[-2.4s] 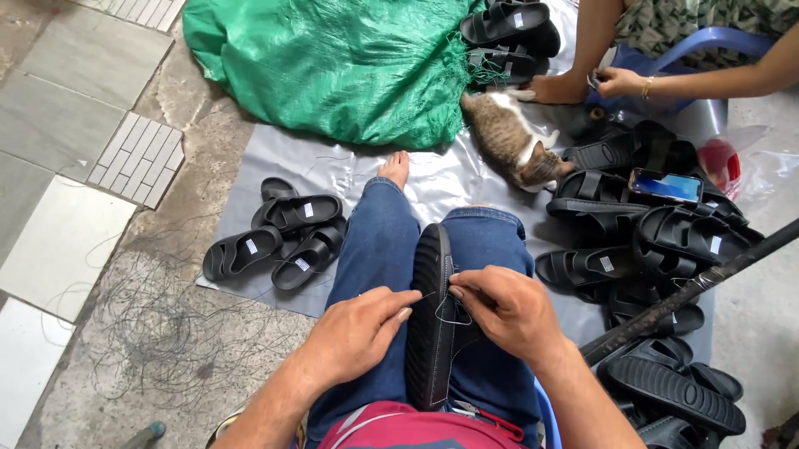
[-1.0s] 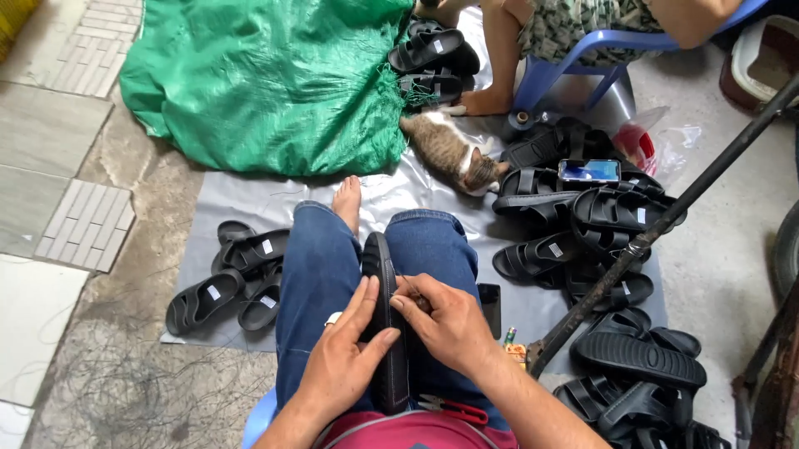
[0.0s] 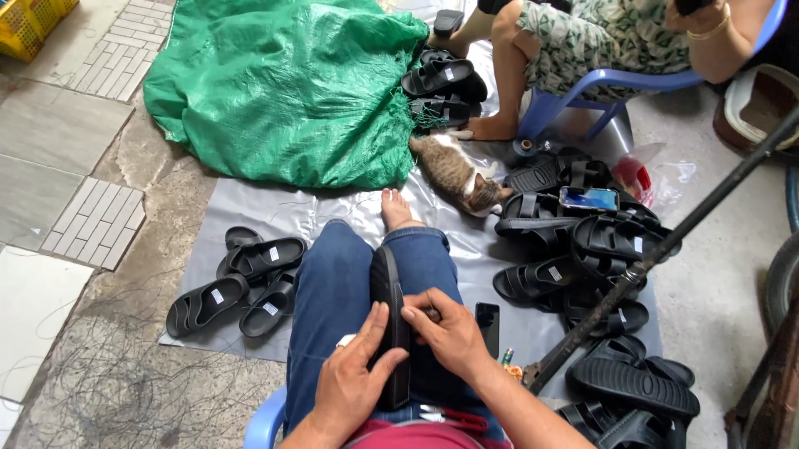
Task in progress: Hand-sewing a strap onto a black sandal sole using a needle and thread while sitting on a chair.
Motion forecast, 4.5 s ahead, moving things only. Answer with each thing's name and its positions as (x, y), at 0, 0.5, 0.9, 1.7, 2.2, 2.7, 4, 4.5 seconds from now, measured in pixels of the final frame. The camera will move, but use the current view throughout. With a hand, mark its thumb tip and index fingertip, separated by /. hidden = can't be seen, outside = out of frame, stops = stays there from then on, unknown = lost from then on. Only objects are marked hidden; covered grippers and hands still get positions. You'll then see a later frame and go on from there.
sewing awl needle: (419, 312) (479, 316) (409, 299) (409, 296) (410, 295) (408, 290) (452, 299) (420, 306)
thin sewing thread: hidden (374, 313) (397, 300) hidden hidden (390, 302) (432, 289) (408, 302)
left hand: (402, 357)/(385, 305) (235, 294)/(240, 312) (391, 325)/(381, 265) (396, 317)/(393, 263) (403, 315)/(400, 267) (377, 308)/(379, 300) (413, 296)/(413, 289) (405, 322)/(405, 320)
right hand: (406, 311)/(405, 313) (472, 327)/(479, 316) (440, 310)/(407, 294) (434, 310)/(408, 292) (429, 301)/(410, 292) (424, 300)/(411, 287) (464, 314)/(442, 270) (418, 314)/(415, 306)

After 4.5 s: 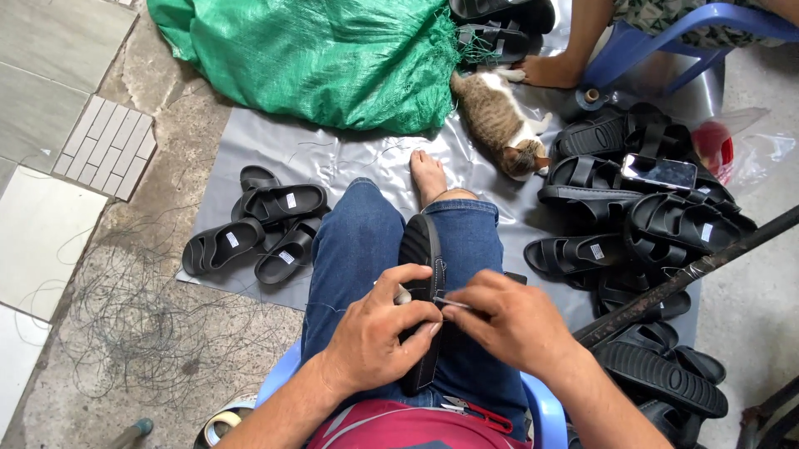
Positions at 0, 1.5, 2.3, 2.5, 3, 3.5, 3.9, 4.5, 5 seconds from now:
sewing awl needle: (452, 303) (459, 285) (446, 281) (444, 280) (446, 280) (442, 277) (449, 277) (448, 279) (488, 269)
thin sewing thread: (439, 299) (437, 271) hidden hidden hidden hidden (415, 296) (442, 277) (475, 280)
left hand: (435, 326)/(435, 325) (405, 303)/(426, 279) (426, 309)/(427, 248) (430, 305)/(429, 242) (437, 304)/(434, 244) (439, 299)/(431, 239) (394, 313)/(394, 314) (410, 300)/(453, 258) (457, 289)/(458, 278)
right hand: (449, 313)/(446, 301) (451, 281)/(445, 274) (484, 296)/(445, 280) (482, 293)/(444, 282) (476, 296)/(451, 283) (456, 288)/(446, 279) (469, 292)/(448, 275) (468, 296)/(451, 278) (520, 297)/(485, 261)

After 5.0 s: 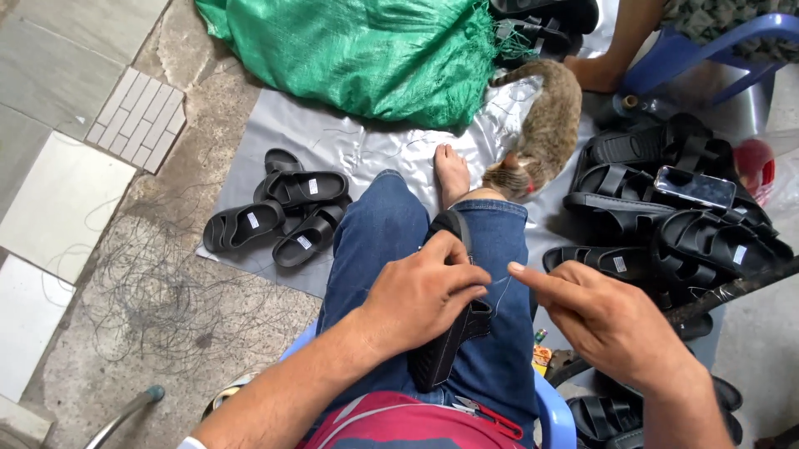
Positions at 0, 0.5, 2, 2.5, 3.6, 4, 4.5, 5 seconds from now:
black sandal: (447, 306) (447, 305) (440, 302) (440, 305) (461, 259) (431, 284) (441, 295) (439, 295)
sewing awl needle: (516, 274) (490, 291) (490, 275) (493, 282) (495, 309) (465, 315) (480, 304) (466, 312)
thin sewing thread: (502, 284) (480, 303) (446, 284) (462, 268) hidden hidden (402, 306) hidden
left hand: (483, 292)/(485, 281) (462, 312)/(464, 305) (370, 331)/(398, 349) (428, 290)/(445, 267) (457, 328)/(460, 294) (434, 342)/(426, 302) (309, 260)/(346, 271) (428, 332)/(440, 280)
right hand: (547, 305)/(514, 266) (493, 289)/(494, 296) (474, 276)/(474, 266) (477, 269)/(468, 262) (482, 308)/(480, 300) (448, 313)/(451, 318) (503, 304)/(495, 304) (493, 340)/(470, 312)

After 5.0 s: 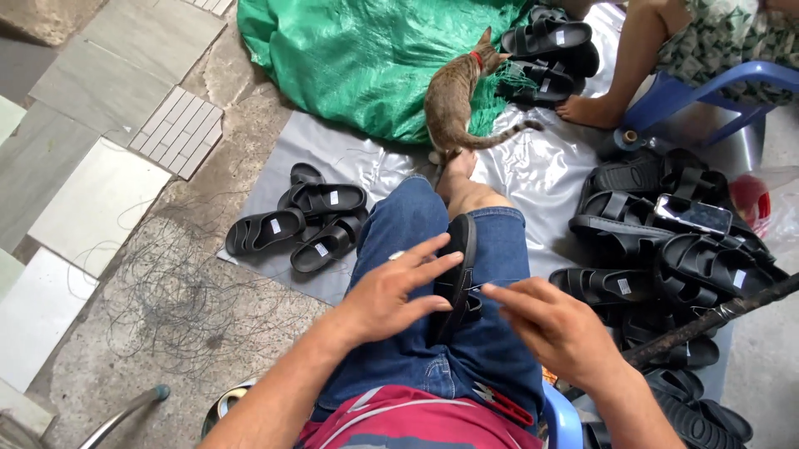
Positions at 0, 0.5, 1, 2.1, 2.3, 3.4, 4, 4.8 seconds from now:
black sandal: (454, 281) (454, 273) (458, 272) (469, 264) (460, 263) (453, 271) (460, 269) (457, 264)
sewing awl needle: (481, 289) (475, 280) (478, 277) (494, 269) (481, 267) (524, 263) (515, 272) (540, 284)
thin sewing thread: hidden hidden hidden hidden hidden (494, 270) (486, 268) (477, 295)
left hand: (446, 306)/(459, 256) (455, 293)/(467, 248) (463, 289)/(471, 242) (485, 283)/(490, 234) (462, 281)/(459, 234) (461, 281)/(481, 248) (476, 276)/(481, 267) (458, 301)/(459, 295)
right hand: (505, 316)/(485, 288) (506, 300)/(476, 274) (510, 296)/(478, 274) (498, 276)/(494, 265) (489, 276)/(480, 258) (553, 294)/(525, 252) (496, 274)/(491, 262) (536, 287)/(539, 292)

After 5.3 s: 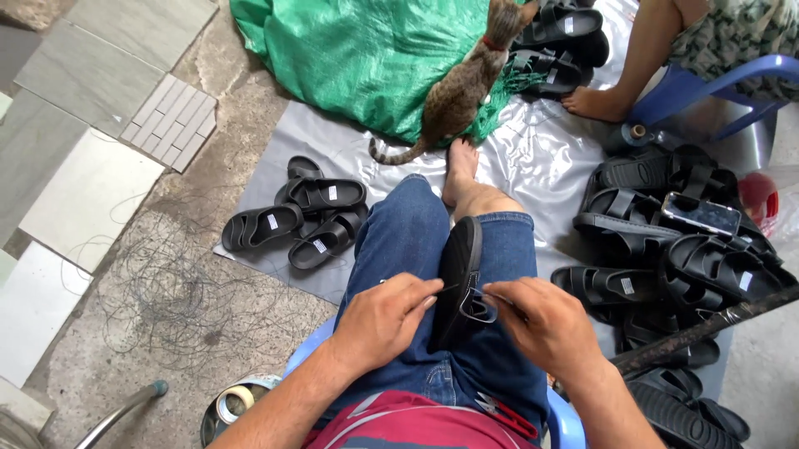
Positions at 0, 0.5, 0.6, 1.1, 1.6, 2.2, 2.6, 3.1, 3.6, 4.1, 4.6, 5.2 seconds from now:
black sandal: (459, 282) (458, 282) (460, 281) (457, 279) (457, 281) (461, 278) (465, 273) (472, 269) (463, 275) (467, 269) (462, 274) (462, 279)
sewing awl needle: (492, 298) (502, 302) (502, 304) (501, 298) (477, 281) (486, 279) (493, 277) (503, 274) (490, 277) (489, 279) (527, 277) (503, 304)
thin sewing thread: (472, 306) (474, 300) (477, 297) (427, 282) hidden hidden hidden hidden (456, 290) (470, 278) (502, 280) (480, 282)
left hand: (429, 304)/(441, 285) (442, 319)/(451, 276) (454, 325)/(459, 277) (378, 253)/(401, 255) (456, 300)/(468, 253) (468, 296)/(478, 247) (476, 294)/(485, 245) (492, 294)/(495, 242) (432, 303)/(439, 303) (463, 291)/(476, 264) (482, 299)/(491, 259) (467, 284)/(473, 283)
right hand: (488, 302)/(487, 291) (490, 302)/(486, 290) (492, 303)/(488, 291) (496, 310)/(495, 260) (509, 302)/(477, 277) (511, 299)/(488, 276) (510, 290)/(491, 276) (510, 278)/(504, 273) (512, 291)/(494, 275) (500, 297)/(491, 277) (557, 310)/(529, 265) (494, 300)/(488, 303)

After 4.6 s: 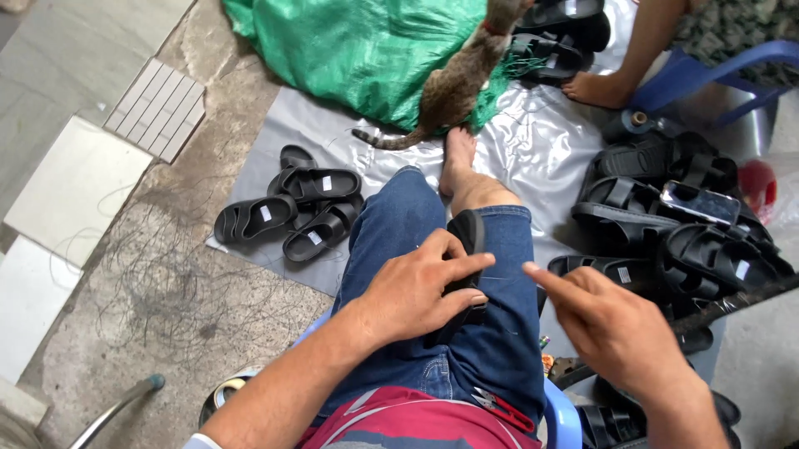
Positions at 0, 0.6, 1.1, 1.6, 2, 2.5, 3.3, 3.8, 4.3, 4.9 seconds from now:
sewing awl needle: (527, 274) (503, 303) (482, 291) (571, 274) (504, 295) (503, 288) (530, 288) (478, 274) (486, 271) (498, 267)
thin sewing thread: (502, 278) (479, 281) (472, 283) (476, 300) (471, 298) (473, 280) (436, 278) hidden hidden hidden
left hand: (482, 299)/(490, 257) (466, 283)/(472, 282) (462, 308)/(465, 304) (448, 305)/(454, 290) (429, 298)/(439, 268) (456, 335)/(461, 276) (354, 239)/(355, 271) (456, 290)/(469, 247) (464, 289)/(478, 238) (482, 284)/(493, 237)
right hand: (557, 308)/(529, 262) (494, 300)/(487, 302) (478, 301)/(482, 299) (572, 273)/(570, 252) (490, 294)/(491, 286) (486, 288)/(484, 276) (520, 297)/(517, 259) (511, 295)/(478, 270) (517, 293)/(484, 264) (515, 279)/(498, 265)

